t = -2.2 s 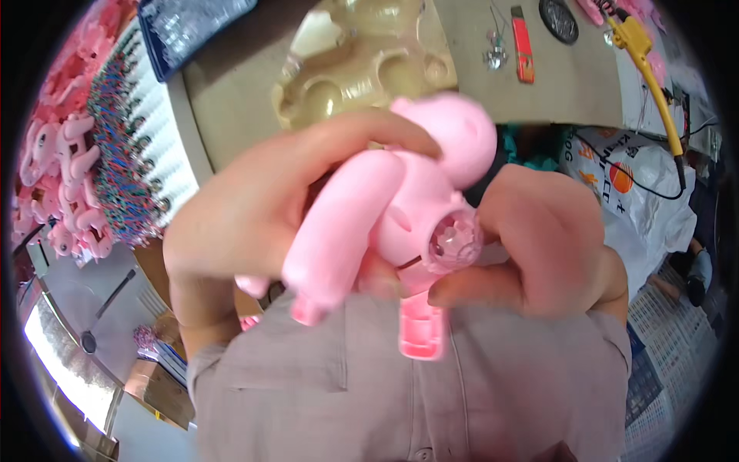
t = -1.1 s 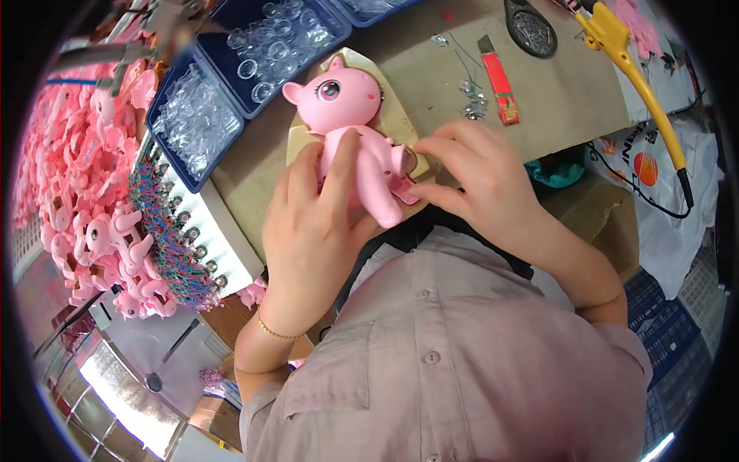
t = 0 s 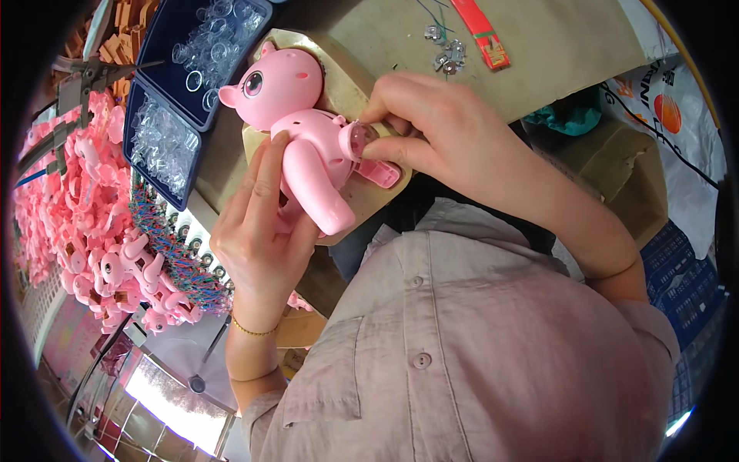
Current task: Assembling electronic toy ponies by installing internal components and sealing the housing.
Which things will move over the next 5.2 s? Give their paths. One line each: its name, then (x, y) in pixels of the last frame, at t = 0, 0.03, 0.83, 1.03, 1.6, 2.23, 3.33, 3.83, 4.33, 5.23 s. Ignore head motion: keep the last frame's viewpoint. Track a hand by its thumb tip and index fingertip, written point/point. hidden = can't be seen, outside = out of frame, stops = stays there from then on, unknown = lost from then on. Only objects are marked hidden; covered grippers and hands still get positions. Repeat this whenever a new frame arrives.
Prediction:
assembled pink toy pony: (306, 141) (307, 141) (306, 140) (303, 142) (303, 142) (308, 141) (307, 141) (309, 139) (304, 138) (253, 297)
left hand: (310, 198)/(280, 135) (309, 197)/(279, 135) (306, 202)/(276, 137) (306, 203)/(277, 139) (303, 201)/(278, 140) (306, 196)/(280, 135) (306, 195)/(289, 133) (334, 215)/(291, 129) (319, 193)/(298, 133) (331, 251)/(278, 201)
right hand: (373, 150)/(378, 124) (373, 150)/(377, 124) (402, 162)/(371, 148) (397, 160)/(370, 147) (395, 163)/(376, 149) (387, 160)/(376, 125) (388, 154)/(378, 125) (407, 146)/(380, 115) (385, 120)/(352, 107) (87, 410)/(149, 292)

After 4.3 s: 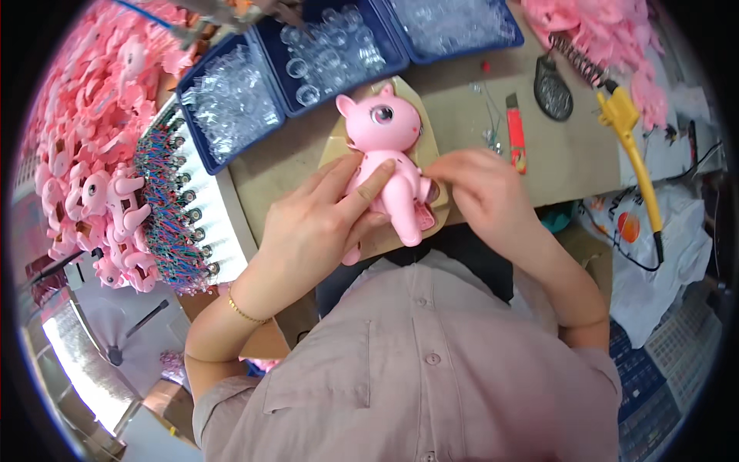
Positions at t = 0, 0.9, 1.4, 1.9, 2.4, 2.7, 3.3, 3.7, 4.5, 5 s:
assembled pink toy pony: (386, 167) (350, 269) (338, 250) (383, 283) (393, 327) (395, 320) (229, 334) (229, 307) (271, 296) hidden
left hand: (374, 213)/(386, 163) (378, 260)/(357, 206) (377, 310)/(362, 210) (320, 305)/(368, 217) (376, 380)/(405, 300) (372, 354)/(405, 290) (222, 328)/(234, 309) (228, 315)/(238, 314) (282, 299)/(275, 301) (285, 312)/(280, 310)
right hand: (449, 182)/(431, 163) (424, 287)/(322, 222) (387, 224)/(323, 171) (418, 318)/(381, 248) (417, 368)/(382, 326) (411, 360)/(377, 326) (374, 236)/(376, 236) (369, 250)/(366, 247) (402, 246)/(397, 238) (388, 261)/(387, 249)

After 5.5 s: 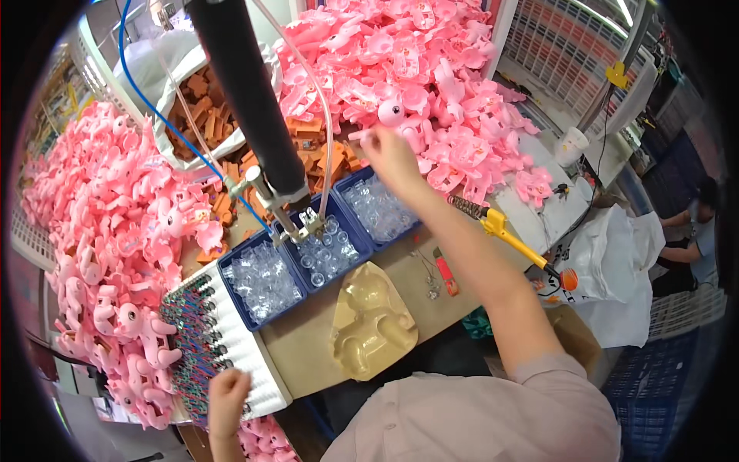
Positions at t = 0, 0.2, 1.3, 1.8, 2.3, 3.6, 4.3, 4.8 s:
pink pony half shell: (390, 118) (386, 111) (369, 93) (394, 311) (370, 315) (362, 315) stops
orange motor gearbox: hidden hidden hidden (278, 297) (348, 356) (372, 328) (391, 361) (382, 349)
left hand: (250, 383)/(247, 397) (288, 374)/(285, 376) (255, 193)/(248, 182) (269, 312)/(259, 293) (342, 370)/(303, 330) (383, 349)/(363, 321) (378, 375)/(379, 344) (381, 371)/(372, 338)
right hand: (367, 146)/(379, 141) (377, 120)/(390, 97) (378, 103)/(391, 72) (399, 271)/(390, 255) (398, 344)/(385, 311) (390, 320)/(392, 308) (413, 360)/(397, 337) (410, 370)/(380, 321)

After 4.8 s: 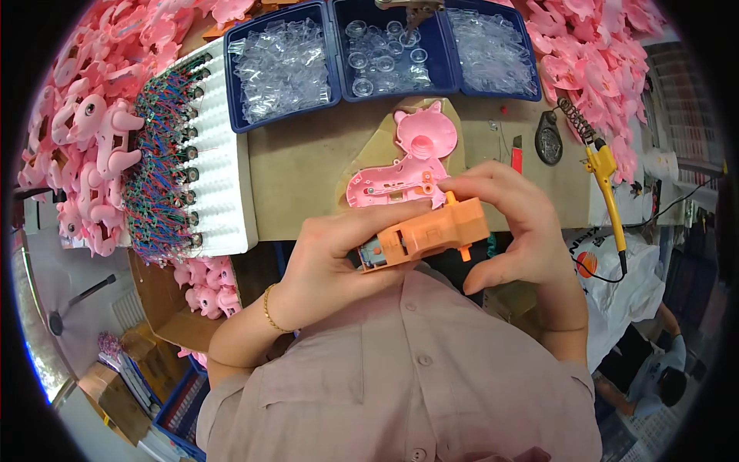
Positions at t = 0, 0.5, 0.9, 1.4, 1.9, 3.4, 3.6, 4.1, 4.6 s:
orange motor gearbox: (425, 234) (456, 265) (419, 180) (415, 184) (425, 171) stops
multicolored wire harness with circuit board: hidden hidden hidden hidden (128, 103) (394, 172) (381, 178) (390, 185) (394, 190)
left hand: (405, 265)/(419, 210) (447, 288)/(468, 241) (423, 215)/(404, 162) (168, 86)/(162, 89) (106, 108)/(110, 91) (370, 209)/(327, 175) (365, 210)/(317, 185) (368, 208)/(331, 173) (375, 196)/(348, 164)
right hand: (452, 289)/(444, 190) (497, 280)/(489, 214) (446, 183)/(452, 137) (448, 186)/(449, 148) (468, 205)/(465, 195) (407, 202)/(410, 189) (386, 201)/(390, 194) (397, 203)/(395, 197) (409, 210)/(414, 205)

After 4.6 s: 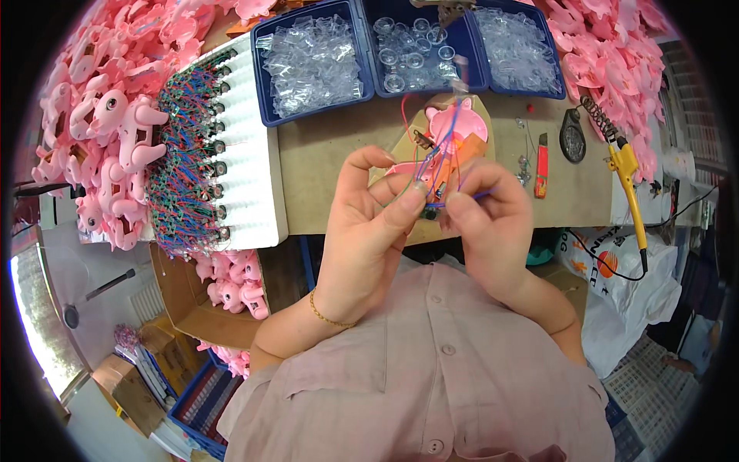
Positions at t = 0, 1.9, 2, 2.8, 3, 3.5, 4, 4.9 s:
multicolored wire harness with circuit board: (433, 179) (414, 227) (412, 227) (419, 228) (416, 225) (402, 271) (375, 210) (345, 141)
left hand: (416, 185)/(387, 154) (397, 204)/(404, 195) (401, 205)/(408, 196) (412, 215)/(420, 206) (404, 220)/(408, 206) (391, 302)/(393, 296) (354, 265)/(357, 255) (351, 157)/(353, 145)
right hand: (447, 200)/(453, 195) (431, 237)/(430, 208) (431, 235)/(428, 208) (462, 211)/(442, 204) (488, 173)/(449, 166) (396, 241)/(377, 220) (353, 256)/(345, 246) (456, 378)/(473, 370)

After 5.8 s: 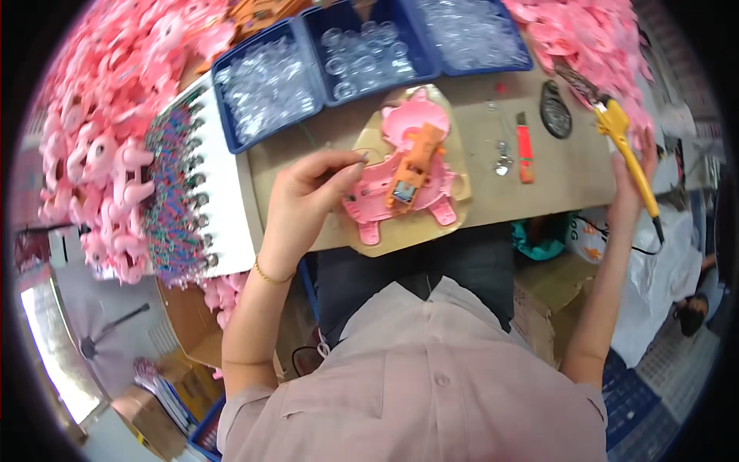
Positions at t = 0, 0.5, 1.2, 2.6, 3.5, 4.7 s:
multicolored wire harness with circuit board: (358, 167) (359, 170) (403, 166) (335, 194) (337, 195) (336, 188)
yellow soldering gun: (614, 124) (592, 166) (478, 117) (550, 257) (465, 282) (525, 263)
left hand: (355, 168)/(359, 163) (371, 176)/(373, 168) (386, 178)/(389, 167) (385, 222)/(382, 217) (383, 220)/(380, 216) (379, 221)/(376, 215)
right hand: (616, 151)/(640, 130) (587, 205)/(593, 170) (410, 175)/(432, 161) (573, 311)/(608, 247) (477, 320)/(489, 284) (529, 332)/(580, 275)

